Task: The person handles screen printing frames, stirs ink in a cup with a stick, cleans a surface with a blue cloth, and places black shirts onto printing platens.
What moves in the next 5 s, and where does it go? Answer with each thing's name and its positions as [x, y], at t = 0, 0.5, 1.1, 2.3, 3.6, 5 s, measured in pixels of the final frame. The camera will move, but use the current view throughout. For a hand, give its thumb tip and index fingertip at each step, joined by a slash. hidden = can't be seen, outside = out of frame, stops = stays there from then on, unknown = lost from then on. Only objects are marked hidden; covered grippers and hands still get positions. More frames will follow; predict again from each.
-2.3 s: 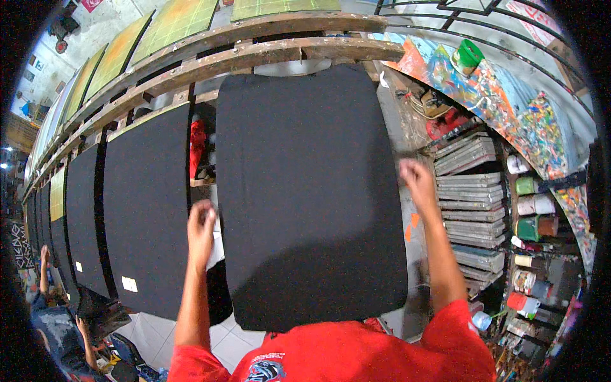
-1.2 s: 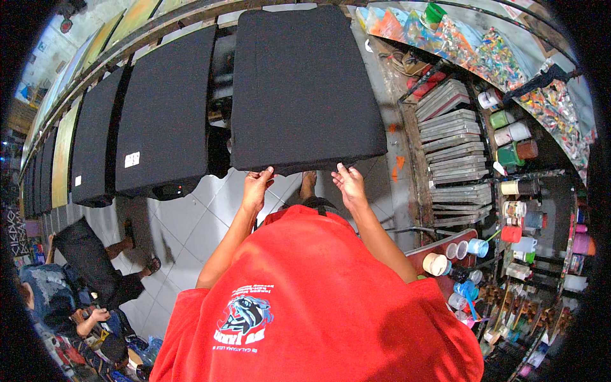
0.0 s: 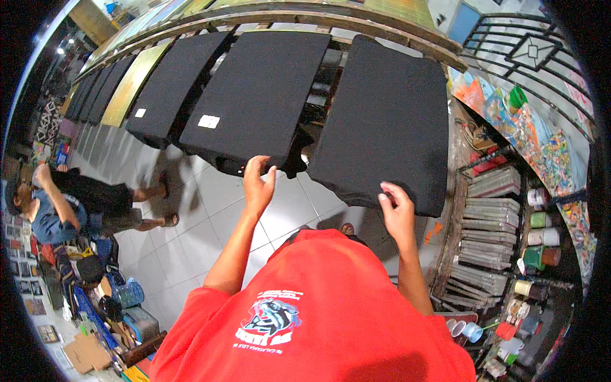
left hand: [274, 168]/[268, 160] [366, 191]/[365, 157] [368, 82]/[366, 63] [334, 201]/[317, 173] [305, 207]/[296, 179] [221, 165]/[219, 161]
right hand: [381, 197]/[385, 186] [381, 194]/[397, 169] [423, 97]/[427, 79] [356, 81]/[356, 62] [360, 143]/[374, 115] [251, 171]/[250, 176]

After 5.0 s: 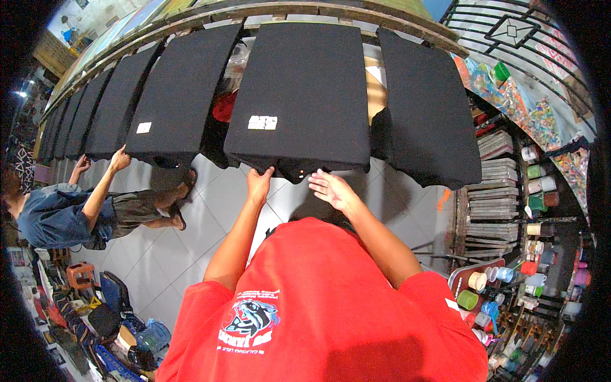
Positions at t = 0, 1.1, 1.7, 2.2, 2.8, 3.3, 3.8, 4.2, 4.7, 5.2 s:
black t-shirt with small chest print: [304, 95] [296, 126] [309, 191] outside [274, 320] [267, 294] [256, 276] [287, 280] [278, 292] [237, 356]
left hand: [273, 169]/[266, 165] [257, 224]/[254, 209] [265, 283]/[258, 277] [203, 370]/[195, 368] [264, 334]/[251, 320] [244, 292]/[247, 288] [232, 288]/[231, 285] [189, 287]/[181, 275] [207, 278]/[204, 274] [160, 349]/[143, 336]
right hand: [320, 171]/[313, 176] [309, 208]/[310, 197] [340, 287]/[348, 284] outside [249, 327]/[256, 316] [289, 316]/[301, 304] [270, 290]/[272, 282] [360, 317]/[371, 310] [357, 309]/[369, 306] outside

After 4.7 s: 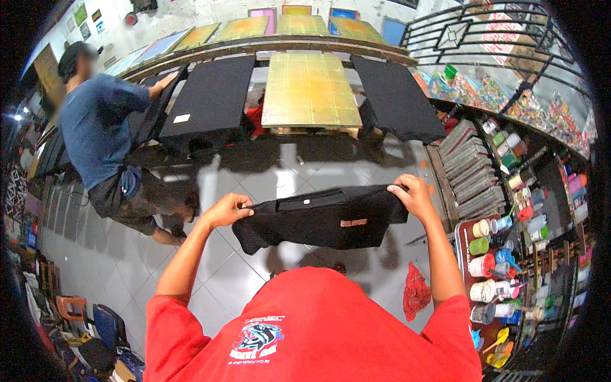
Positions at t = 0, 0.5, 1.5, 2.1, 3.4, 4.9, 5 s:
black t-shirt with small chest print: [320, 220] [308, 238] [293, 344] [287, 325] [324, 147] [310, 137] [311, 137]
left hand: [252, 213]/[249, 212] [208, 256]/[188, 239] [257, 288]/[259, 290] [232, 243]/[231, 244] [265, 143]/[261, 142] [256, 116]/[256, 118] [258, 114]/[258, 115]
right hand: [392, 188]/[399, 187] [446, 245]/[458, 240] [335, 271]/[336, 270] [338, 244]/[337, 243] [384, 142]/[388, 140] [363, 122]/[360, 124] [365, 121]/[362, 122]

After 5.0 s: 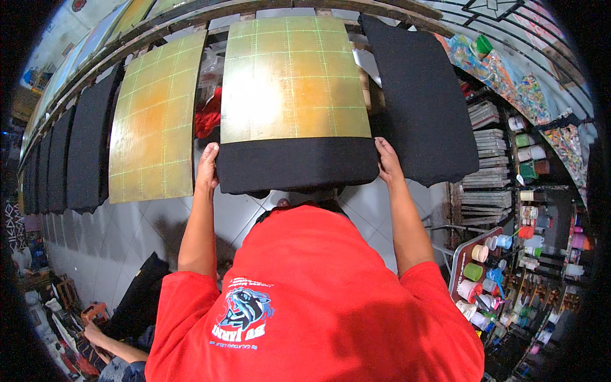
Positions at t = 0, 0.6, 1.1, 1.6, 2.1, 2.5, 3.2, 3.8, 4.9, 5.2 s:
black t-shirt with small chest print: [298, 165] [294, 138] [289, 95] [289, 96] [289, 99] [291, 97] [293, 109] stops
left hand: [217, 145]/[218, 145] [215, 84]/[217, 85] [225, 18]/[225, 21] [229, 26]/[230, 29] [229, 22]/[228, 26] [217, 66]/[221, 70] [232, 189]/[219, 182] [208, 190]/[213, 186] [235, 192]/[239, 195] [219, 181]/[226, 187]
right hand: [376, 140]/[372, 139] [367, 78]/[364, 78] [344, 12]/[345, 14] [338, 19]/[339, 24] [339, 17]/[340, 20] [358, 53]/[360, 51] [379, 175]/[370, 176] [378, 173]/[377, 176] [374, 177]/[368, 179] [381, 167]/[376, 170]

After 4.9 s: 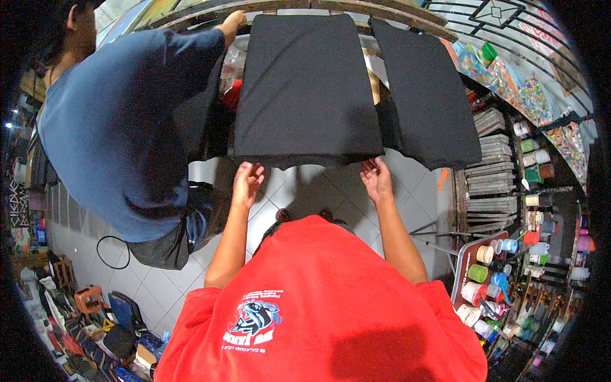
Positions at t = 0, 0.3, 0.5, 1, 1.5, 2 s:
black t-shirt with small chest print: [307, 93] [308, 93] [308, 92] [304, 90] [304, 90] [303, 107]
left hand: [246, 163]/[250, 166] [231, 153]/[238, 158] [233, 155]/[237, 160] [246, 163]/[243, 163] [227, 65]/[231, 70] [248, 27]/[249, 34]
right hand: [379, 157]/[373, 160] [386, 150]/[381, 154] [385, 152]/[381, 155] [383, 148]/[388, 145] [380, 152]/[384, 145] [375, 137]/[380, 128]

